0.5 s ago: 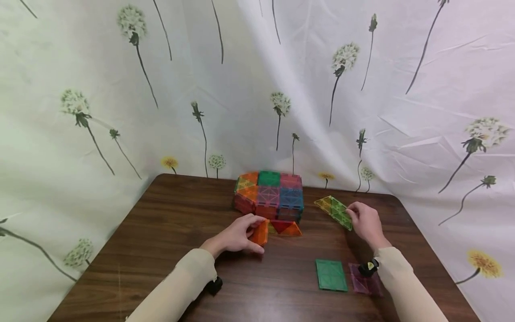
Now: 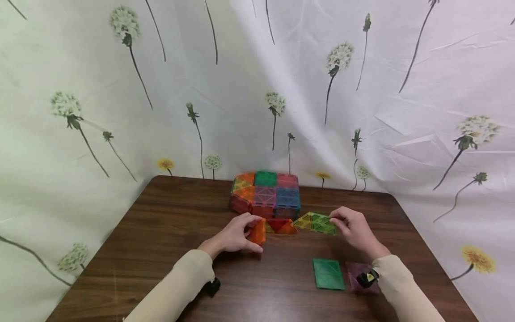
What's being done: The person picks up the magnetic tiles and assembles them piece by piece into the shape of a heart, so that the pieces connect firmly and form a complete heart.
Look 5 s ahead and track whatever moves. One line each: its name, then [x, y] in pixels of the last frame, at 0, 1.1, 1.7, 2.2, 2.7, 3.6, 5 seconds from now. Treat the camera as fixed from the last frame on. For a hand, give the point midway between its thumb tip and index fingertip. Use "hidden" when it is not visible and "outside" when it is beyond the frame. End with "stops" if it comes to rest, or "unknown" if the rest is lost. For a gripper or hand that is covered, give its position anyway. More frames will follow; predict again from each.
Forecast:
yellow-green trapezoid of triangle tiles: [316, 223] [280, 243] [279, 246] stops
green square tile: [328, 274] [328, 274] [328, 274] [328, 274] [326, 272] [314, 241] [298, 234]
right hand: [320, 219] [279, 239] [283, 242] [306, 265] [312, 273] [302, 238] [289, 237]

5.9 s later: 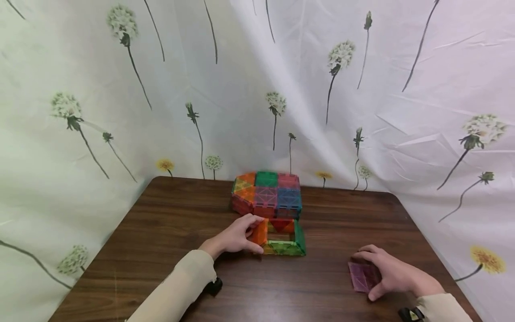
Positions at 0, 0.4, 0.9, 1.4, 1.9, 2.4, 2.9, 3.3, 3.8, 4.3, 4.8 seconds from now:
purple square tile: [364, 276] [364, 276] [358, 269] [332, 242] [302, 229] [284, 230] [281, 230] [282, 230] [283, 231] [282, 233] [280, 244]
right hand: [348, 275] [354, 279] [348, 270] [323, 244] [294, 233] [278, 232] [280, 232] [286, 235] [287, 234] [284, 233] [281, 228]

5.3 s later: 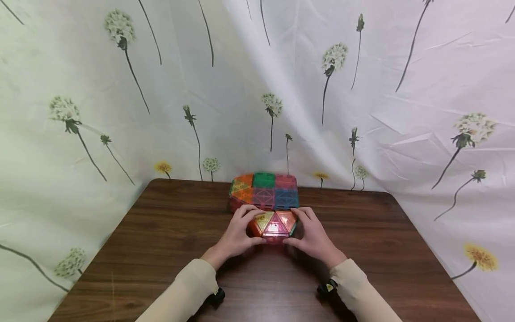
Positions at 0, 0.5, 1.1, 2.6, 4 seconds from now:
green square tile: [294, 230] [292, 227] [290, 231] [260, 240] [236, 227]
purple square tile: [275, 241] [274, 235] [274, 234] [239, 231] hidden
orange and red tile section: [269, 224] [269, 220] [268, 218] [248, 218] [238, 201]
large multicolored tile assembly: [264, 193] [264, 193] [264, 193] [275, 203] [274, 208]
left hand: [255, 226] [255, 221] [257, 222] [234, 225] [219, 213]
right hand: [276, 225] [276, 221] [277, 206] [295, 201] [286, 207]

